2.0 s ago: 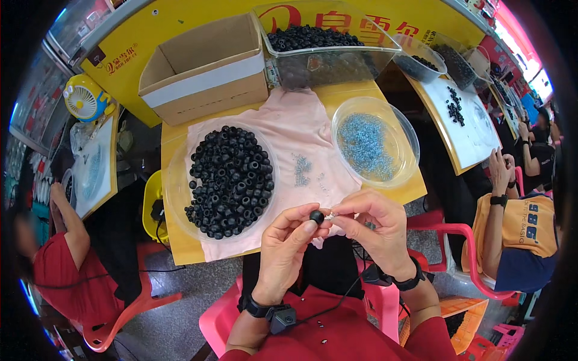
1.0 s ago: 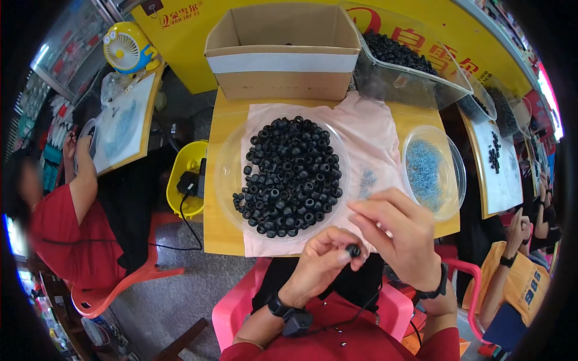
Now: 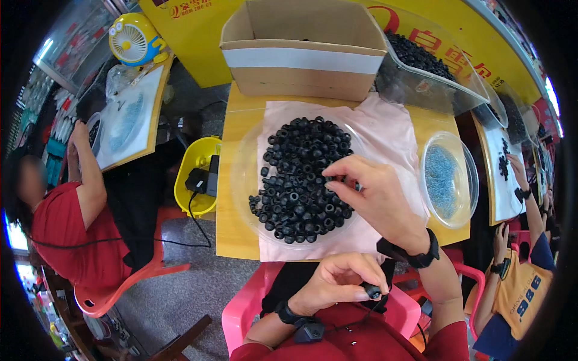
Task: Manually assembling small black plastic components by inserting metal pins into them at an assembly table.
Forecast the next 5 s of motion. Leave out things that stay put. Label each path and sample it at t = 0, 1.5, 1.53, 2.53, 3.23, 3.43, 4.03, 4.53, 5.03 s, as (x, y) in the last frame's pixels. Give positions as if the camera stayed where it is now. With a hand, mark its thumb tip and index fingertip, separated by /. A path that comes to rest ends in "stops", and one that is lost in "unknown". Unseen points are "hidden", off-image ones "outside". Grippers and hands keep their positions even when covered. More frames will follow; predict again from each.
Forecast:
black plastic cap: (373, 292) (392, 247) (393, 245) (396, 237) (390, 235) (386, 233) (378, 229) (369, 228) (379, 232)
small metal spring pin: (377, 294) hidden hidden (397, 238) hidden hidden hidden (369, 228) (380, 233)
small black plastic plug: (329, 179) (401, 240) (401, 240) (406, 234) (397, 231) (396, 228) (392, 212) (421, 192) (452, 168)
left hand: (362, 295)/(372, 283) (387, 251)/(391, 237) (389, 251)/(393, 237) (390, 242)/(395, 229) (383, 238)/(387, 226) (381, 236)/(385, 225) (375, 233)/(377, 223) (368, 233)/(368, 219) (374, 237)/(378, 223)
right hand: (334, 188)/(334, 177) (404, 244)/(408, 236) (404, 245)/(408, 237) (411, 239)/(408, 229) (405, 232)/(401, 228) (406, 230)/(401, 224) (398, 219)/(396, 211) (426, 134)/(421, 129) (457, 176)/(451, 167)

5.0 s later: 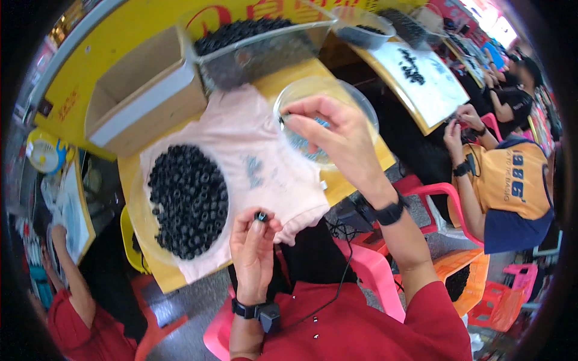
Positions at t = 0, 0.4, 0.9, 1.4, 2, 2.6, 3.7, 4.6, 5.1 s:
black plastic cap: (261, 217) (266, 212) (273, 215) (272, 217) (276, 210) (274, 209) (279, 207) (281, 208) (276, 207)
small black plastic plug: (284, 117) (273, 205) (276, 209) (274, 209) (275, 203) stops
left hand: (256, 223)/(256, 209) (262, 223)/(261, 206) (272, 224)/(267, 211) (267, 227)/(266, 212) (268, 218)/(270, 210) (267, 219)/(267, 210) (274, 213)/(275, 203) stops
right hand: (291, 122)/(288, 116) (284, 208)/(277, 194) (287, 214)/(277, 201) (287, 212)/(277, 200) (287, 209)/(283, 200) (285, 205)/(282, 194) (291, 207)/(290, 196) (290, 208)/(288, 198) (289, 213)/(288, 202)

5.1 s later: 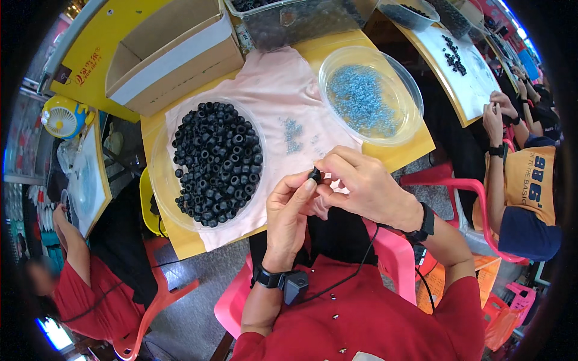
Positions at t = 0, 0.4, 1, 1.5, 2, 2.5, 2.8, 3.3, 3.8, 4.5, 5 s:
left hand: (308, 184)/(311, 176) (310, 183)/(315, 175) (311, 183)/(312, 175) (299, 182)/(304, 183) (291, 192)/(301, 198) (302, 200)/(312, 202) (289, 204)/(304, 192) (291, 213)/(301, 200) (283, 194)/(310, 192) (199, 202)/(190, 190) (209, 190)/(202, 176)
right hand: (328, 185)/(329, 173) (327, 186)/(330, 178) (324, 191)/(324, 179) (311, 194)/(317, 177) (305, 203)/(310, 190) (311, 216)/(315, 203) (304, 215)/(310, 202) (302, 219)/(307, 207) (313, 183)/(334, 168) outside (354, 159)/(357, 152)

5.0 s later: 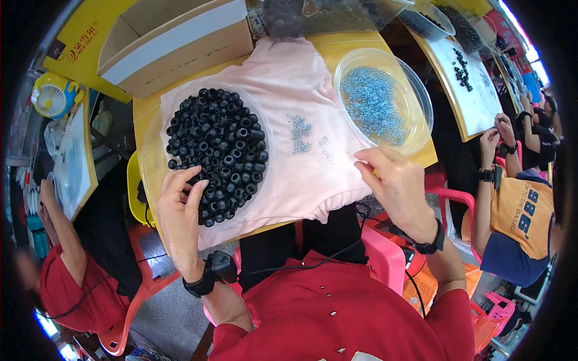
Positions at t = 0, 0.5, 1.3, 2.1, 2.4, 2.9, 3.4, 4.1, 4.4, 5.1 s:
black plastic cap: hidden (241, 212) (309, 225) (287, 235) (268, 277) (274, 272) (283, 272) (291, 286) (296, 288) (315, 240)
small metal spring pin: hidden hidden hidden (290, 236) (271, 280) (278, 274) (287, 274) (294, 288) (299, 289) (318, 241)
left hand: (204, 185)/(198, 169) (243, 226)/(231, 203) (303, 234)/(297, 214) (278, 241)/(281, 224) (257, 284)/(258, 266) (270, 281)/(262, 268) (279, 279)/(275, 264) (284, 293)/(281, 282) (288, 294)/(283, 284) (308, 245)/(308, 233)
right hand: (361, 166)/(365, 159) (329, 157)/(336, 154) (324, 235)/(328, 227) (279, 223)/(281, 209) (216, 183)/(215, 180) (212, 177)/(207, 174) (202, 176)/(201, 170) (199, 180)/(202, 177) (198, 178)/(198, 170) (323, 172)/(327, 161)

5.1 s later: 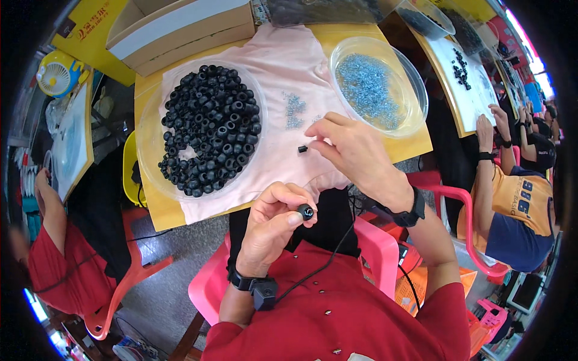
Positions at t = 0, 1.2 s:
black plastic cap: (305, 212) (301, 182)
small black plastic plug: (303, 149) (308, 177)
left hand: (297, 216)/(298, 205) (297, 190)/(296, 173)
right hand: (316, 150)/(320, 139) (316, 177)/(311, 170)

